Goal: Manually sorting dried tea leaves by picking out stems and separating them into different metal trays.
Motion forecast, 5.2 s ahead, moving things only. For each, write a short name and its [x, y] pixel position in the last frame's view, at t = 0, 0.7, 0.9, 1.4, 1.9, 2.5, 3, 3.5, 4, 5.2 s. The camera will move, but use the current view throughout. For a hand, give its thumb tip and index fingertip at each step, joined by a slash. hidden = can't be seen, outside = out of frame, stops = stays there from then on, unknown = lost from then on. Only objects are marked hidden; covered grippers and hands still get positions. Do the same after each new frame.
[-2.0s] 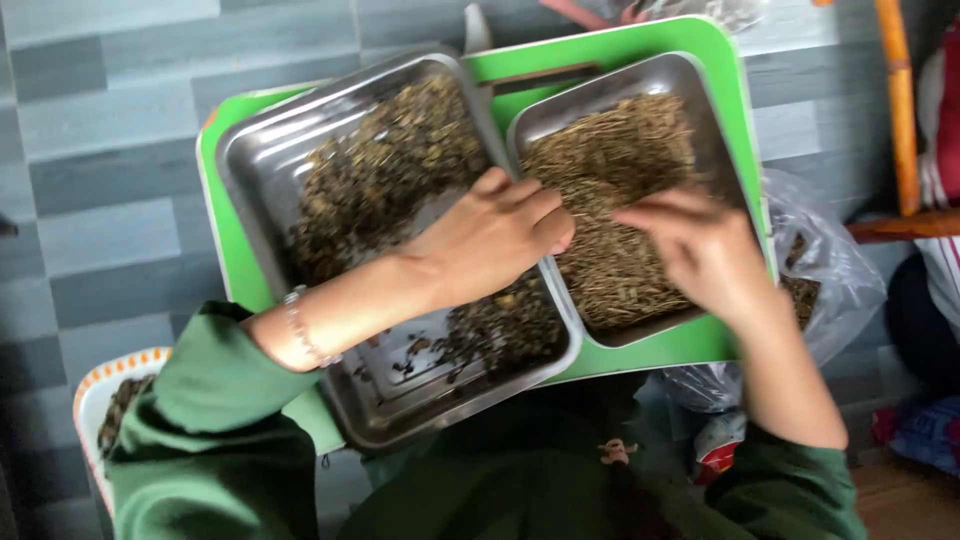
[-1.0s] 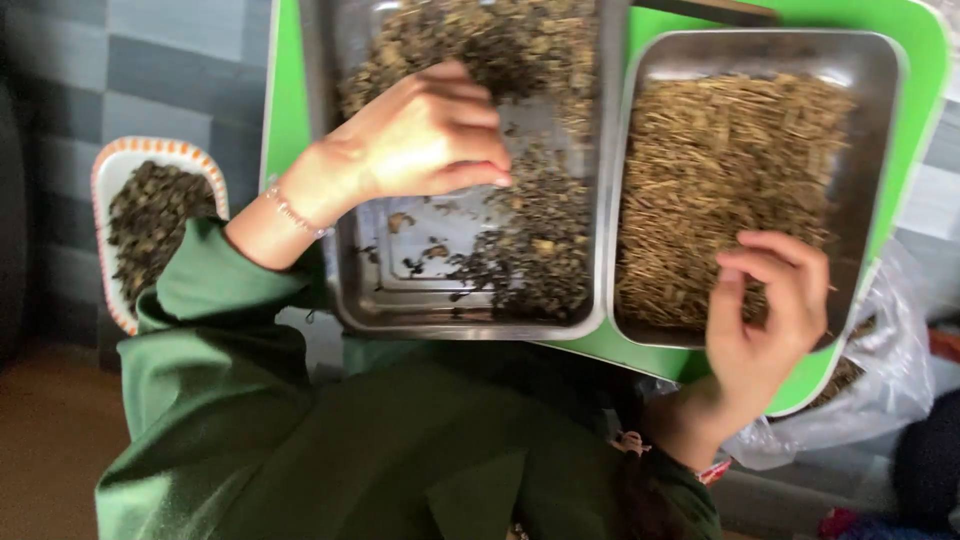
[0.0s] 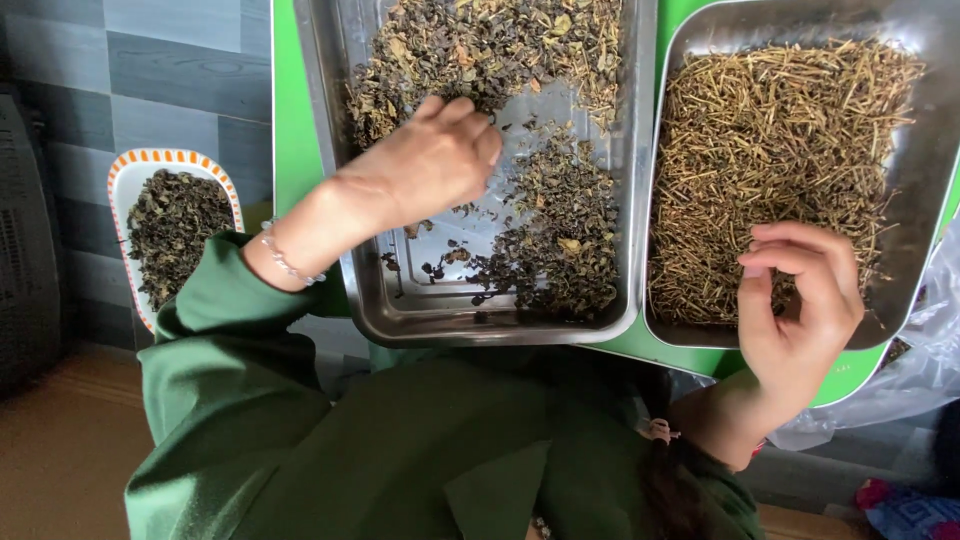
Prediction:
heap of mixed tea leaves and stems: [480, 52] [480, 52] [480, 52] [480, 52] [480, 52] [480, 52] [480, 52] [480, 52] [480, 52] [481, 31]
left hand: [477, 185]/[472, 166] [471, 185]/[482, 169] [463, 184]/[483, 164] [487, 165]/[488, 161] [623, 196]/[617, 200] [641, 144]/[629, 141] [457, 136]/[448, 142] [487, 105]/[477, 103] [417, 136]/[418, 95] [453, 114]/[497, 92]
right hand: [763, 256]/[744, 259] [751, 250]/[738, 258] [753, 248]/[743, 257] [751, 252]/[740, 255] [754, 252]/[742, 257] [762, 246]/[762, 249] [598, 221]/[583, 206] [490, 132]/[495, 125] [748, 179]/[768, 170] [614, 93]/[591, 70]

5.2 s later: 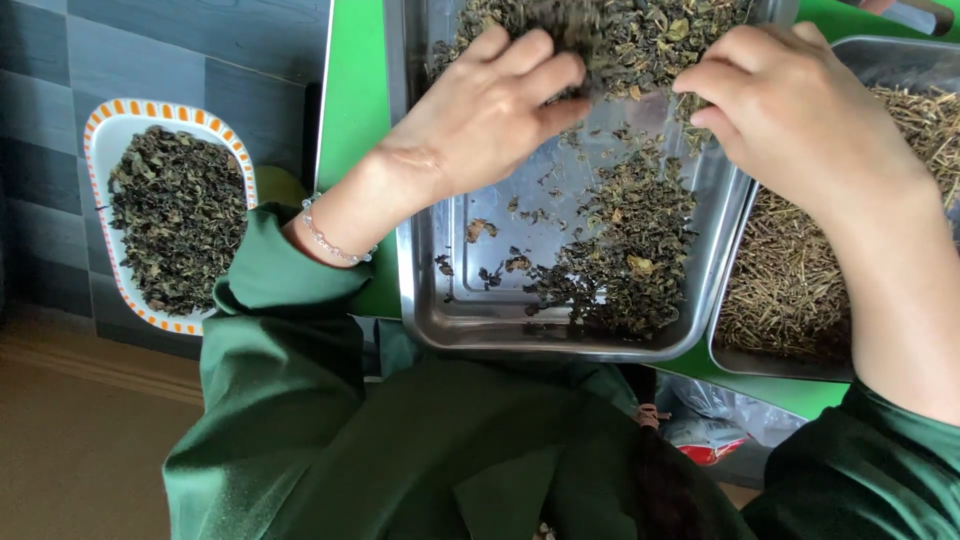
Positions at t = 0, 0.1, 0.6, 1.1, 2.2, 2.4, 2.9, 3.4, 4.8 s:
small pile of dark tea leaves: [630, 252] [630, 252] [630, 252] [613, 260] [606, 275] [593, 280] [591, 276] [561, 283] [579, 286]
heap of mixed tea leaves and stems: [607, 42] [613, 41] [612, 42] [622, 62] [622, 62] [622, 62] [622, 62] [622, 62] hidden
left hand: [529, 116]/[586, 101] [525, 91]/[576, 73] [559, 117]/[561, 106] [555, 116]/[563, 106] [557, 122]/[572, 116] [553, 119]/[563, 117] stops
right hand: [702, 116]/[684, 88] [705, 87]/[691, 87] [701, 88]/[699, 73] [585, 318]/[567, 223] [565, 338]/[565, 243] [615, 237]/[637, 180] [629, 295]/[626, 262] [578, 305]/[557, 246] [586, 263]/[574, 212]

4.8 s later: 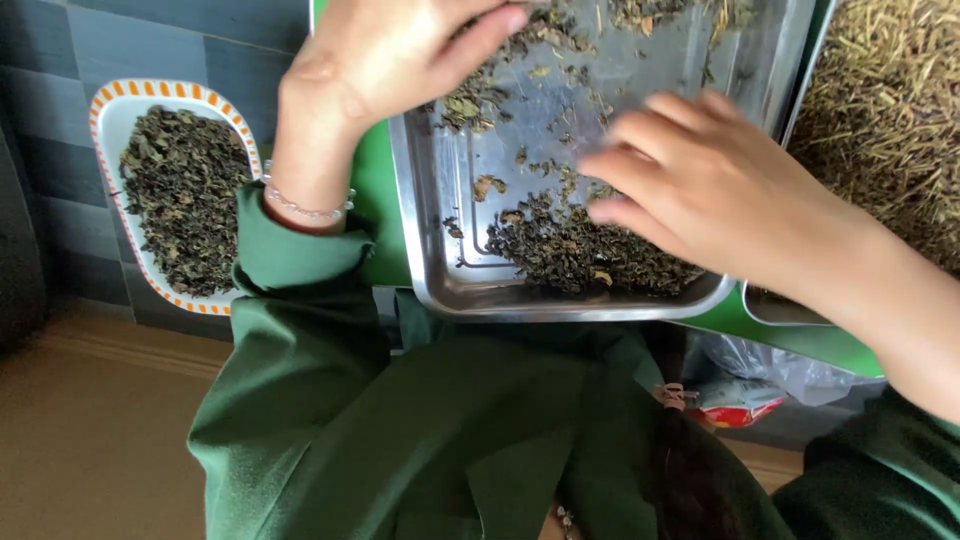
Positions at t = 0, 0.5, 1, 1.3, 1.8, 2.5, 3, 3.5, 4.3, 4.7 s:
small olive tea leaf: hidden hidden hidden hidden hidden hidden hidden [698, 93] [687, 97] [648, 191]
right hand: [601, 218]/[586, 163] [487, 207]/[440, 109] [592, 210]/[561, 106] [638, 194]/[626, 101] [655, 157]/[660, 103] [680, 81]/[706, 98] [654, 84]/[677, 96] [787, 99]/[793, 101] [703, 116]/[704, 96] [674, 194]/[655, 165]

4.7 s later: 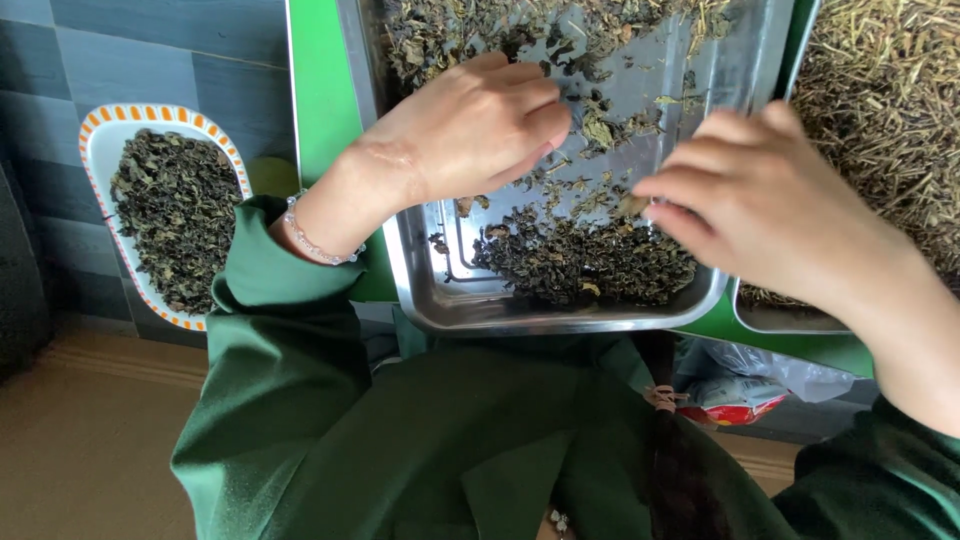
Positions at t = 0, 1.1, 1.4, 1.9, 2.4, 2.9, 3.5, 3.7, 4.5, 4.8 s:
large pale green tea leaf: [595, 126] [595, 126] [595, 126] [595, 126] [584, 119] [617, 107] [593, 110] [586, 123] [592, 125] [584, 147]
thin tea stem: hidden hidden hidden hidden hidden hidden hidden [603, 113] [660, 125] hidden
left hand: [545, 128]/[535, 136] [548, 145]/[531, 154] [538, 145]/[525, 160] [529, 119]/[543, 132] [568, 145]/[545, 140] [521, 138]/[522, 135] [532, 152]/[565, 155] [531, 164]/[533, 164] [520, 154]/[547, 150] [534, 135]/[558, 140]
right hand: [660, 209]/[640, 178] [691, 148]/[697, 149] [685, 154]/[680, 140] [783, 156]/[791, 139] [591, 123]/[607, 141] [627, 108]/[648, 116] [598, 125]/[601, 114] [606, 122]/[611, 114] [672, 140]/[677, 132] [812, 170]/[816, 147]

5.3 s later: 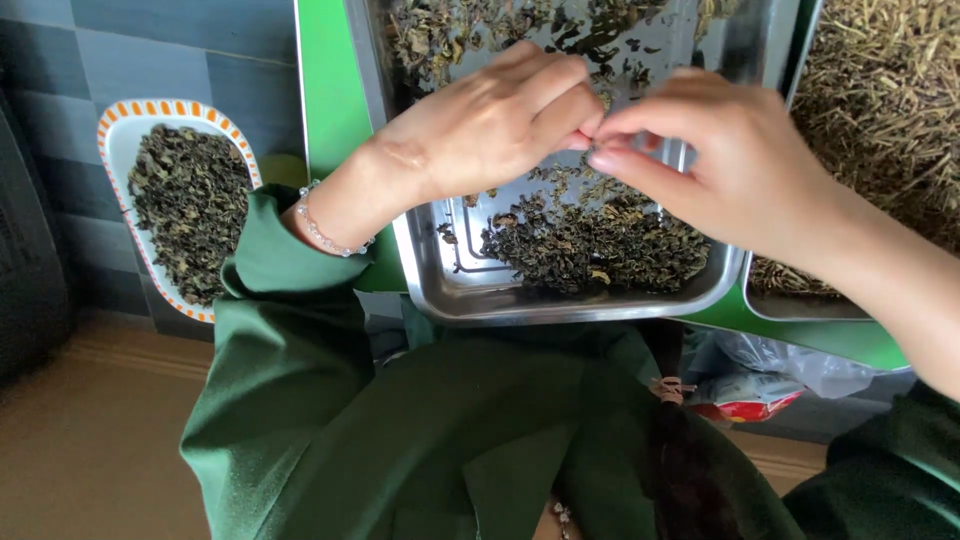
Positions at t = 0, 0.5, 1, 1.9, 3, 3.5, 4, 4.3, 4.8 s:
large pale green tea leaf: [594, 145] [593, 114] [579, 100] [601, 132] hidden hidden hidden hidden hidden
left hand: [589, 134]/[577, 133] [595, 118]/[596, 44] [591, 116]/[558, 96] [575, 137]/[582, 114] [558, 142]/[586, 76] [562, 138]/[580, 110] [562, 148]/[569, 128] [561, 124]/[562, 115] [557, 125]/[560, 111]
right hand: [602, 157]/[598, 144] [595, 117]/[592, 112] [588, 100]/[606, 96] [699, 148]/[713, 130] [819, 163]/[827, 125] [691, 158]/[635, 118] [674, 107]/[663, 88] [664, 101]/[687, 100] [663, 74]/[684, 82]

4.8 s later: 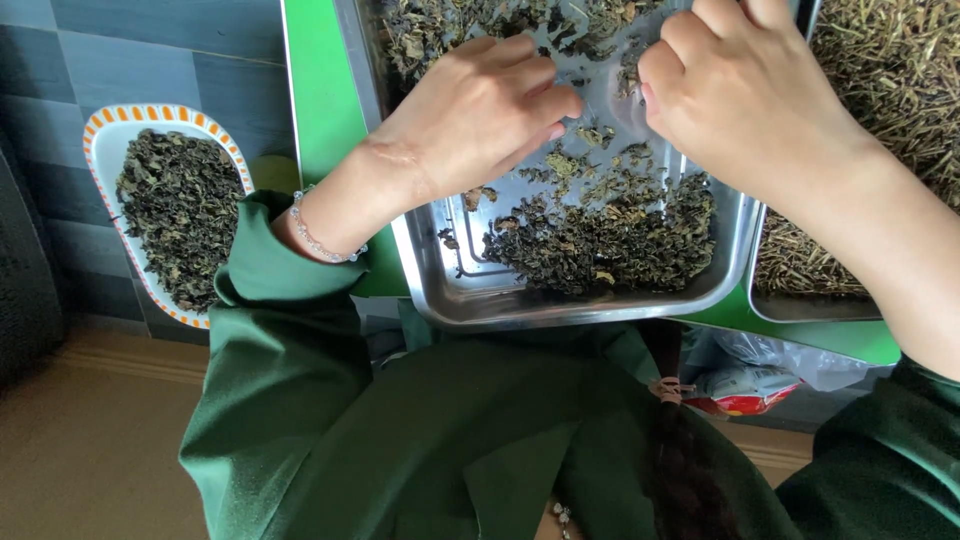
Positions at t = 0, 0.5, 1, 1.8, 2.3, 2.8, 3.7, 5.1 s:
heap of mixed tea leaves and stems: [510, 18] [510, 18] [510, 18] [510, 18] [510, 18] [510, 18] outside outside
left hand: [557, 126]/[560, 112] [555, 129]/[556, 113] [554, 128]/[557, 113] [559, 131]/[583, 96] [560, 134]/[584, 99] [561, 134]/[583, 97] [457, 17]/outside outside
right hand: [664, 73]/[685, 81] [676, 70]/[688, 76] [688, 74]/[696, 91] [712, 94]/[735, 85] [714, 61]/[727, 73] [733, 86]/[755, 90] [580, 189]/[560, 76] [441, 117]/[435, 107]

